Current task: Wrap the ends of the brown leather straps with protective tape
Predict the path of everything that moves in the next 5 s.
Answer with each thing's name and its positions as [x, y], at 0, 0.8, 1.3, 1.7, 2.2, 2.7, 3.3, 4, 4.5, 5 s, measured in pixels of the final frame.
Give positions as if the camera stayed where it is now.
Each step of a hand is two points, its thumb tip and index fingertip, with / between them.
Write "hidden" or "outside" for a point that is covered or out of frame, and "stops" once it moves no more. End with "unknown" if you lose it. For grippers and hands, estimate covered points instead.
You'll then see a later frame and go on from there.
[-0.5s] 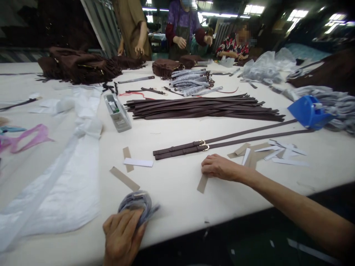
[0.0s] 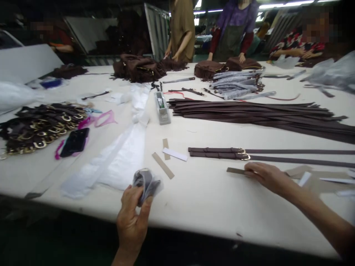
coiled strap in plastic sleeve: [146, 184] [137, 194] [136, 180] [149, 173] [163, 181] [164, 186] [161, 184] [160, 184] [159, 185] [156, 185]
long tan paper strip: [242, 172] [249, 173] stops
white paper strip: [175, 154] [179, 156] [168, 180] [197, 150] hidden hidden hidden hidden [165, 193] [164, 192]
short tan paper strip: hidden hidden [173, 181] [188, 161] stops
left hand: [147, 199]/[145, 191] [139, 208]/[137, 199] [133, 187]/[138, 178] [142, 180]/[146, 171] [160, 192]/[162, 178] [164, 195]/[163, 187] [168, 195]/[169, 189] [161, 190]/[166, 188] [165, 196]/[164, 187] unknown
right hand: [245, 175]/[245, 176] [183, 155]/[182, 159] [173, 180]/[176, 183] [199, 158]/[198, 155] [166, 189]/[167, 194] [172, 201]/[169, 204] [176, 203]/[165, 203] [168, 191]/[170, 192] [168, 190]/[168, 193] [165, 191]/[163, 195]

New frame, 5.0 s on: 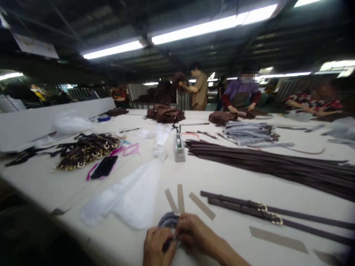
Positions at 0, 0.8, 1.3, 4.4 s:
right hand: [177, 236]/[175, 240] [182, 234]/[175, 236] [183, 237]/[177, 237] [181, 153]/[181, 155]

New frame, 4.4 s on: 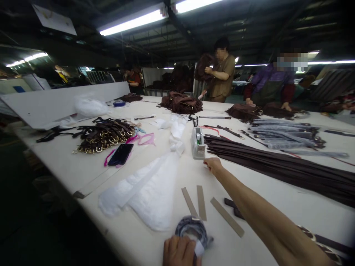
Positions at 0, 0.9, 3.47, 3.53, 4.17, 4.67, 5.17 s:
coiled strap in plastic sleeve: [192, 233] [194, 228] outside outside hidden hidden hidden
white paper strip: [199, 248] [202, 237] hidden hidden hidden hidden hidden
clear plastic sleeve: hidden hidden hidden hidden hidden [164, 203] [187, 229]
left hand: [197, 247]/[196, 241] [202, 242]/[200, 229] unknown
right hand: [203, 150]/[202, 152] [204, 243]/[213, 251] outside outside [329, 242]/[319, 235] [217, 226]/[213, 225] [180, 192]/[180, 200]

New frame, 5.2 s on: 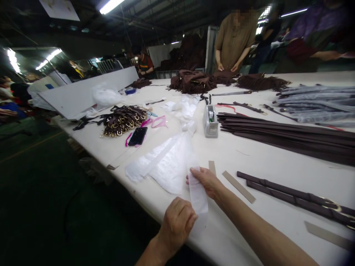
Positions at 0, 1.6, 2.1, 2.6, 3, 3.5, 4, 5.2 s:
brown leather strap with gold buckle: [344, 221] outside outside outside outside [334, 229] [341, 232] [345, 249]
clear plastic sleeve: [198, 194] [212, 217] [227, 235] [232, 251] [232, 248] [223, 245] [232, 243] [235, 256]
left hand: [191, 210]/[193, 215] [218, 212]/[216, 218] [230, 229]/[229, 236] [239, 250]/[231, 255] [246, 254]/[242, 253] outside/[237, 243] [236, 249]/[238, 232] outside
right hand: [191, 165]/[191, 172] [267, 182]/[267, 182] [293, 237]/[276, 218] [281, 248]/[274, 244] [271, 255]/[280, 260] [277, 249]/[271, 250] [273, 250]/[276, 257] outside

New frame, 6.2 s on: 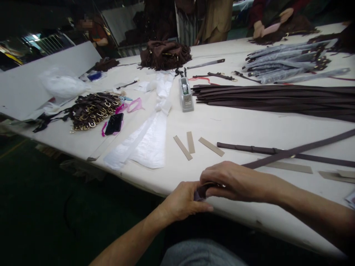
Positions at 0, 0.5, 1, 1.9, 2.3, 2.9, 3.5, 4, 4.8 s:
brown leather strap with gold buckle: [214, 185] [210, 186] [203, 196] [201, 188] [186, 169] [169, 167] [173, 171] [162, 196] outside
clear plastic sleeve: [199, 194] [197, 194] [192, 194] [185, 196] [170, 187] [144, 194] [159, 202] [162, 202] outside
right hand: [212, 187]/[214, 186] [209, 189]/[211, 191] [208, 199]/[206, 203] [214, 189]/[213, 185] [200, 179]/[206, 175] [215, 155]/[221, 155] [206, 156]/[212, 159] [178, 156]/[168, 145] [82, 180]/[105, 197]

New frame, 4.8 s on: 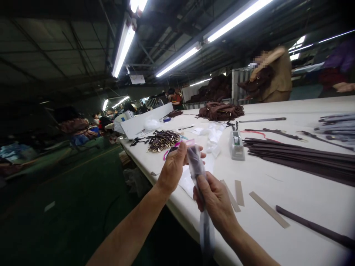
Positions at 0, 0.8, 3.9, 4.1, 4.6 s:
brown leather strap with gold buckle: [206, 222] [224, 236] [217, 181] [214, 169] [196, 177]
clear plastic sleeve: [206, 222] [224, 236] [217, 181] [214, 169] [196, 177]
left hand: [188, 145]/[200, 147] [204, 201]/[198, 201] [199, 196]/[193, 186] [193, 180]/[189, 179] [192, 167]/[198, 210]
right hand: [198, 177]/[198, 190] [209, 199]/[224, 207] [242, 181]/[248, 197] [238, 177]/[251, 187] [216, 184]/[216, 182]

